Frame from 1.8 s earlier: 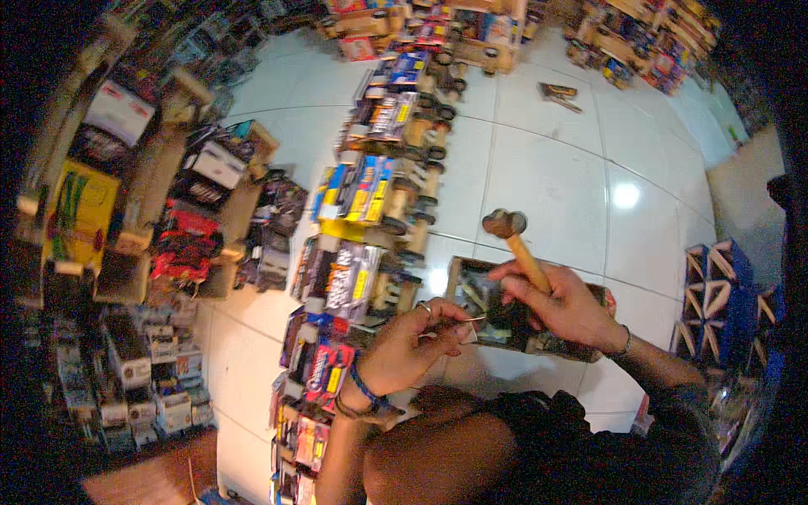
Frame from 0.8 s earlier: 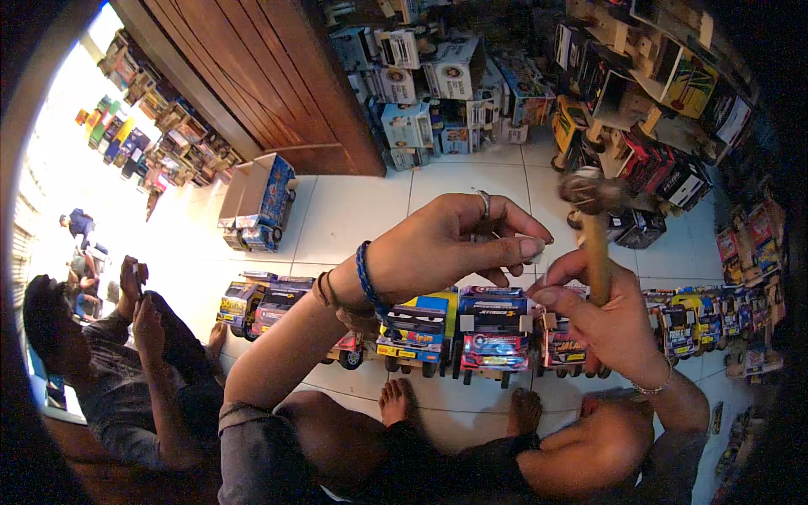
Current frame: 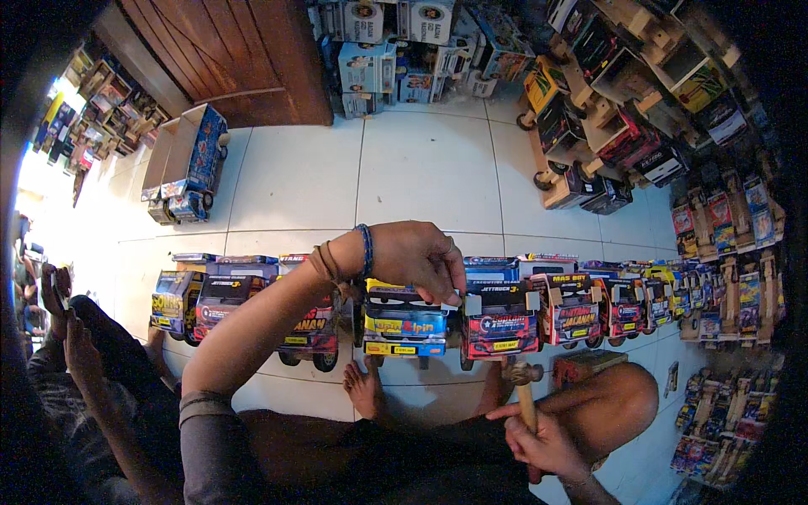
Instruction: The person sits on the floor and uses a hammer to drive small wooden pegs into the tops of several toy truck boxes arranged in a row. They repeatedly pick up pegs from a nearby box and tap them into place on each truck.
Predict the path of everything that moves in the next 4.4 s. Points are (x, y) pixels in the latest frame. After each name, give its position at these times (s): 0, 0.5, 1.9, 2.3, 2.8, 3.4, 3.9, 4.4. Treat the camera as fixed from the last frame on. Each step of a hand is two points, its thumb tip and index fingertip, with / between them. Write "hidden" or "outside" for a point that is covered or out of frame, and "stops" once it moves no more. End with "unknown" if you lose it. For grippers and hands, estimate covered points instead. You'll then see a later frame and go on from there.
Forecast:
wooden-handled hammer: (528, 414) (496, 429) (548, 411) (546, 389) (526, 364) (490, 354) (490, 358) (532, 349)
right hand: (507, 420)/(489, 417) (477, 437)/(467, 430) (533, 438)/(535, 408) (529, 426)/(544, 398) (523, 398)/(536, 354) (510, 395)/(501, 355) (511, 395)/(499, 358) (530, 387)/(540, 347)

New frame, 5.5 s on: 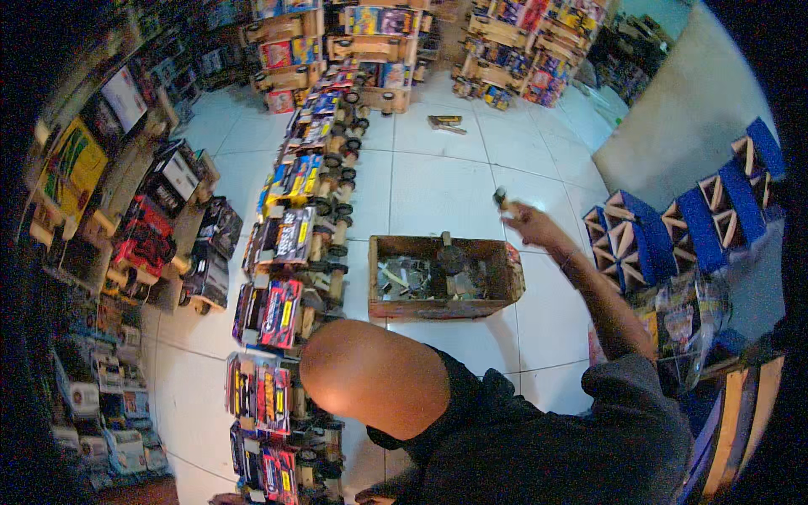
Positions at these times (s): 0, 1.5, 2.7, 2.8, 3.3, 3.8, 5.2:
wooden-handled hammer: (515, 215) (431, 246) outside outside outside (381, 490) (314, 448)
small white toy mirror peg: hidden (364, 286) outside outside outside outside outside
left hand: outside/(240, 498) (226, 487)/(216, 474) outside outside outside outside outside
right hand: (496, 215)/(499, 213) (391, 276)/(401, 271) outside outside outside outside/(386, 502) (338, 464)/(315, 444)

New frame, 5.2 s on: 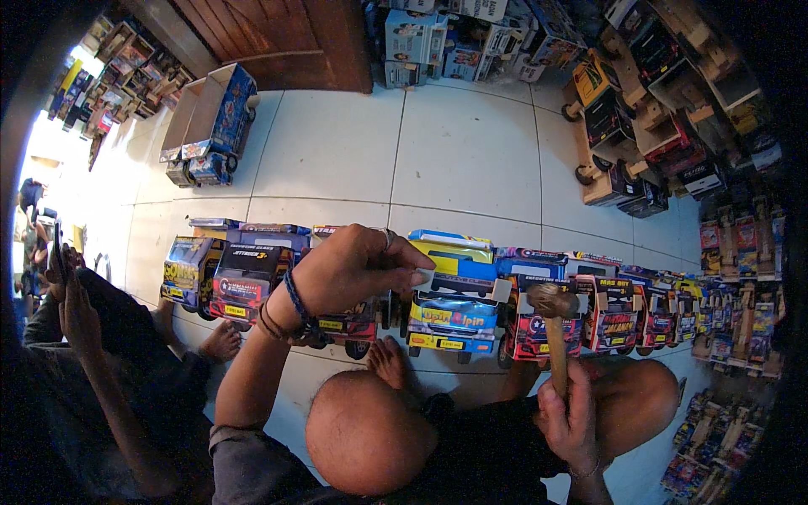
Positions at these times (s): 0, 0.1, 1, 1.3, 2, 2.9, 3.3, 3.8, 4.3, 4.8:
wooden-handled hammer: (558, 362) (551, 361) (535, 347) (523, 345) (512, 341) (539, 353) (598, 338) (687, 451) (622, 462) (633, 403)
left hand: (419, 283)/(425, 270) (418, 283)/(423, 270) (419, 282)/(428, 270) (420, 283)/(429, 269) (427, 282)/(432, 267) (429, 284)/(433, 272) (423, 282)/(427, 269) (409, 242)/(414, 239) (365, 259)/(377, 249) (353, 267)/(381, 243)
right hand: (546, 391)/(556, 359) (545, 390)/(554, 353) (535, 376)/(541, 327) (530, 377)/(535, 333) (530, 383)/(529, 337) (530, 382)/(537, 339) (581, 378)/(605, 334) unknown

